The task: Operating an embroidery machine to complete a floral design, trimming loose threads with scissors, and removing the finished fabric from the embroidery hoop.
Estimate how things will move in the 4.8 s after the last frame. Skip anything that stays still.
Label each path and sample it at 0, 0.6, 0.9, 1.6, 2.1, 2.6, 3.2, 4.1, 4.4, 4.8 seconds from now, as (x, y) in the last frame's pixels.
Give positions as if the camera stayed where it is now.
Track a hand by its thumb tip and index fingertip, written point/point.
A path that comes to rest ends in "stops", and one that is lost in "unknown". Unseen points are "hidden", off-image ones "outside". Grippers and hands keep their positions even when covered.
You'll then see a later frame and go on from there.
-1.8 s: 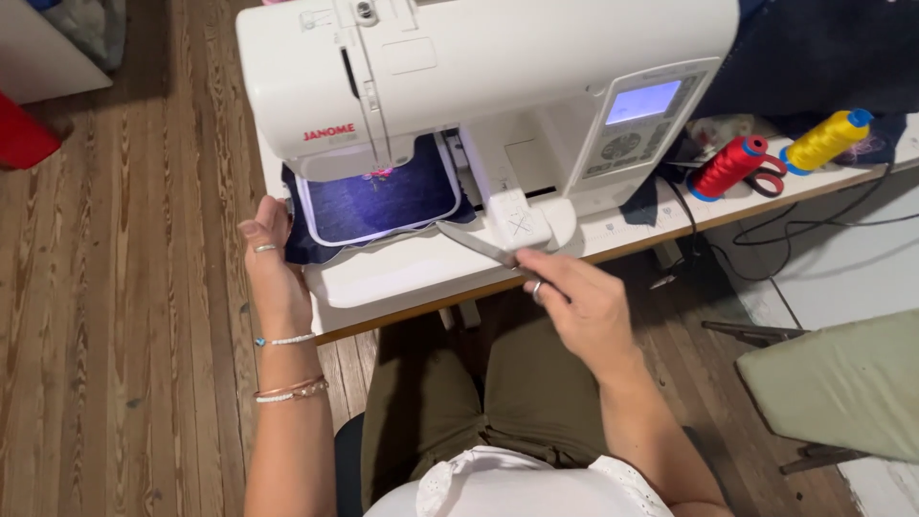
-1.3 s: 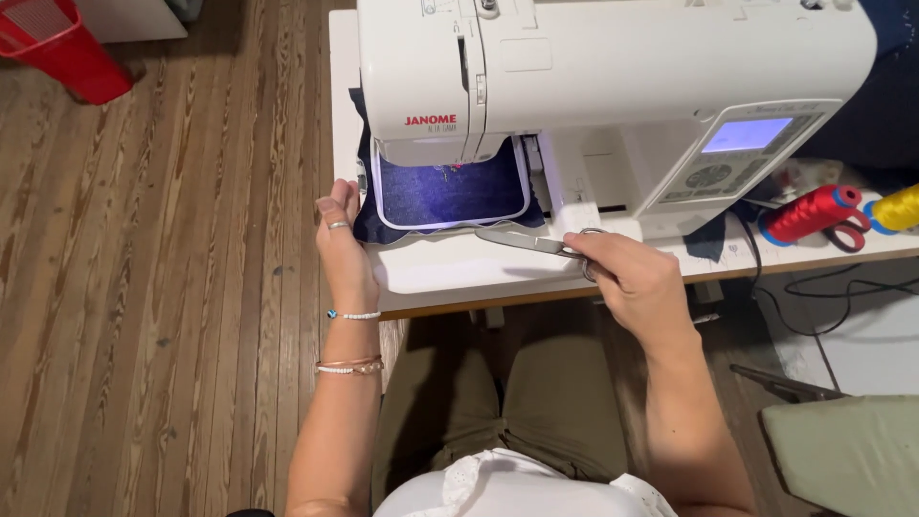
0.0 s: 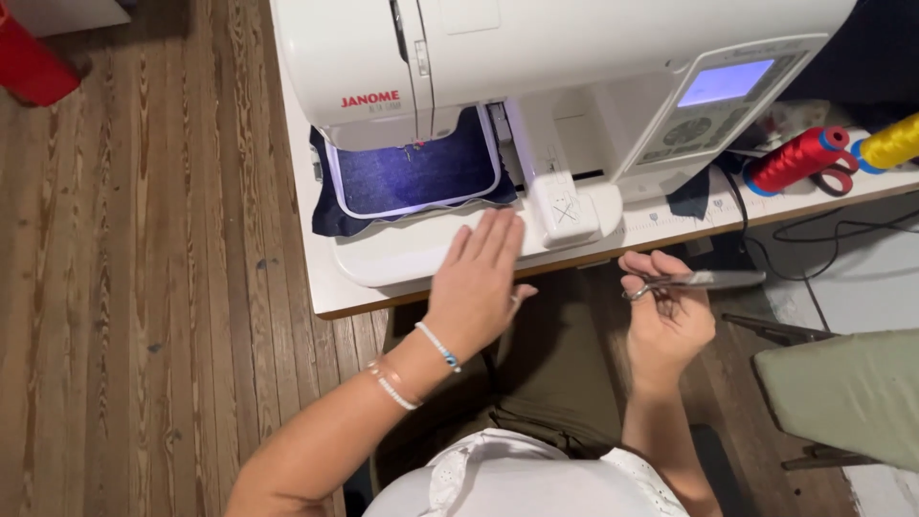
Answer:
silver metal scissors: (678, 283) (686, 273) (678, 285) (669, 300) (661, 311) (662, 308) (728, 298) (767, 224) (716, 196) (700, 193)
left hand: (532, 292)/(519, 220) (263, 329)/(188, 304) (321, 303)/(264, 263) (327, 291)/(312, 261) (328, 292)/(312, 263) (328, 292)/(312, 263) (328, 262)/(313, 230) (331, 279)/(331, 235) (332, 285)/(332, 237) (338, 285)/(334, 242)
right hand: (626, 272)/(654, 256) (638, 270)/(657, 256) (625, 278)/(649, 264) (614, 295)/(638, 280) (608, 292)/(628, 288) (608, 293)/(627, 288) (727, 342)/(735, 325) (788, 260)/(789, 245) (723, 223)/(723, 219) (699, 208)/(699, 208)

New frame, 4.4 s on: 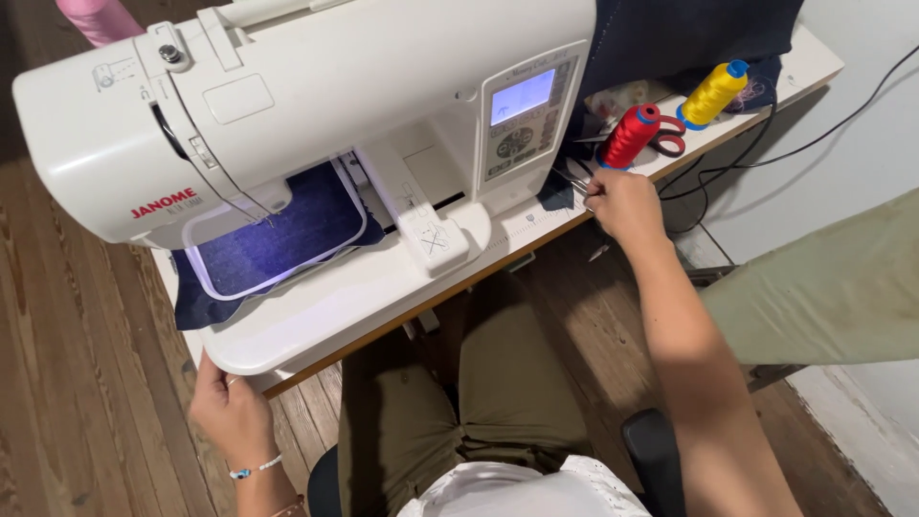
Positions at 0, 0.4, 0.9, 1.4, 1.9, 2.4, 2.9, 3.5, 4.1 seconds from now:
silver metal scissors: (580, 181) (567, 182) (559, 191) stops
left hand: (229, 376)/(216, 327) (236, 375)/(219, 331) (232, 377)/(215, 330) (231, 380)/(217, 331) (116, 367)/(162, 312) (142, 365)/(180, 310) (150, 365)/(190, 307) (158, 357)/(202, 305) (161, 354)/(204, 305)
right hand: (595, 202)/(594, 198) (570, 194)/(571, 194) (504, 211)/(505, 211) (474, 226)/(465, 213) (482, 241)/(461, 193) (486, 237)/(473, 191) (490, 232)/(468, 200) (485, 224)/(463, 207) (485, 225)/(462, 212)

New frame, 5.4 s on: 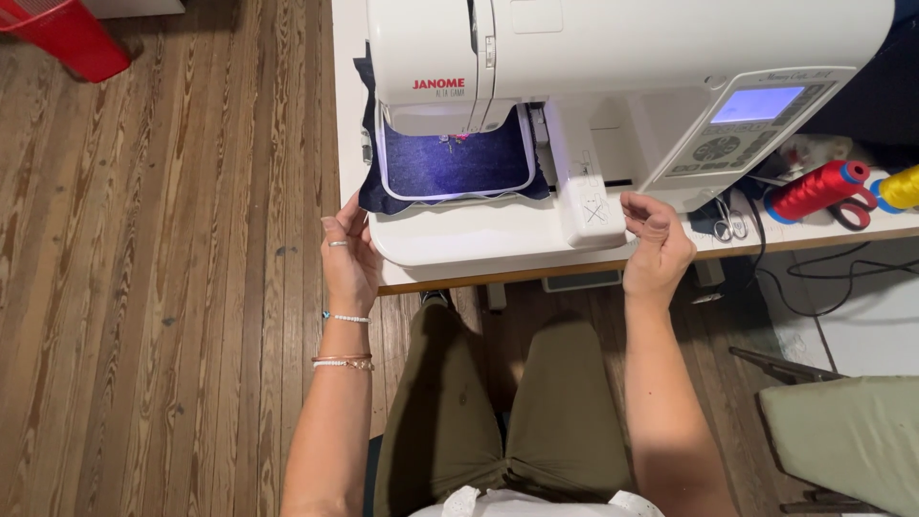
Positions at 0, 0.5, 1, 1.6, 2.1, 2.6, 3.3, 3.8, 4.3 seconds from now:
left hand: (325, 219)/(361, 194) (350, 211)/(341, 184) (419, 227)/(420, 200) (398, 223)/(400, 215) (387, 159)/(385, 139) (379, 113)/(389, 90) outside outside outside
right hand: (664, 211)/(628, 198) (640, 199)/(631, 193) (545, 214)/(546, 190) (530, 218)/(535, 197) (540, 219)/(545, 195) (542, 214)/(546, 192) (547, 214)/(551, 193) (550, 213)/(552, 193) (671, 154)/(674, 146)

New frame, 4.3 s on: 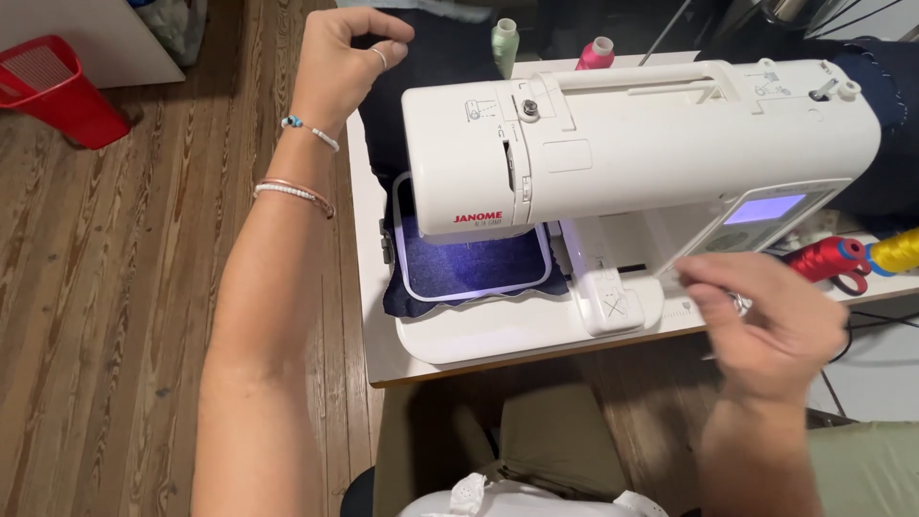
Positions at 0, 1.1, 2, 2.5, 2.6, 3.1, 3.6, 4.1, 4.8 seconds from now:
left hand: (403, 50)/(412, 38) (402, 141)/(390, 150) (429, 30)/(412, 40) (454, 36)/(449, 31) (441, 63)/(432, 61) (428, 149)/(433, 135) (367, 159)/(376, 156) (408, 174)/(409, 177) (455, 143)/(450, 143)
right hand: (693, 275)/(694, 264) (712, 284)/(711, 281) (699, 293)/(697, 291) (691, 302)/(685, 298) (689, 303)/(684, 299) (685, 305)/(681, 303) (677, 305)/(674, 302) (672, 304)/(667, 302) (670, 314)/(666, 314)

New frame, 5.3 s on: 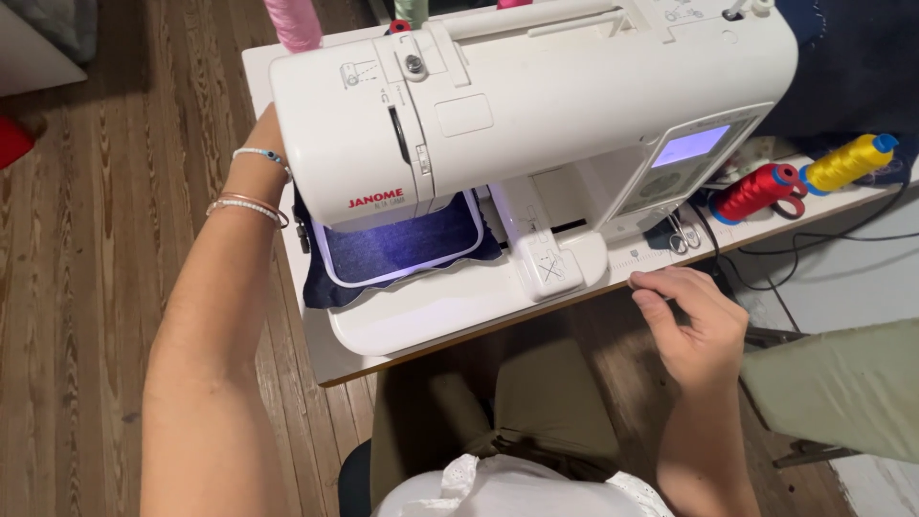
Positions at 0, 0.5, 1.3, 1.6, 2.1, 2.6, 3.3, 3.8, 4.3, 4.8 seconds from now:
left hand: (369, 130)/(367, 132) (325, 140)/(325, 144) (330, 134)/(318, 142) (333, 134)/(321, 141) (333, 134)/(317, 142) (327, 134)/(307, 144) (325, 132)/(304, 142) (328, 130)/(301, 141) (326, 127)/(306, 138) (312, 126)/(299, 140)
right hand: (639, 286)/(636, 283) (642, 293)/(639, 286) (636, 299)/(633, 292) (636, 299)/(633, 293) (642, 302)/(637, 298) (641, 304)/(637, 301) (581, 267)/(574, 260) (524, 213)/(509, 199) (491, 163)/(500, 124) (475, 159)/(483, 123)

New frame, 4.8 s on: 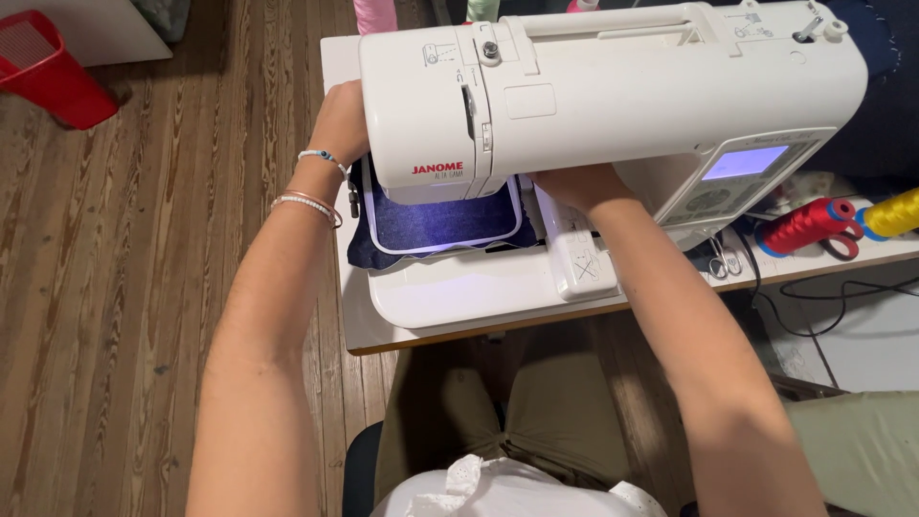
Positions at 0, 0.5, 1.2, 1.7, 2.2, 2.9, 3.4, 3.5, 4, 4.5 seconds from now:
left hand: (376, 109)/(362, 120) (373, 115)/(359, 123) (382, 114)/(367, 125) (384, 121)/(368, 126) stops
right hand: (525, 155)/(536, 124) (521, 157)/(532, 127) (518, 163)/(526, 135) (520, 166)/(526, 141) (522, 171)/(528, 150) (524, 182)/(529, 162) (535, 202)/(542, 176) (534, 200)/(540, 172) (538, 203)/(545, 181) (540, 201)/(546, 183)

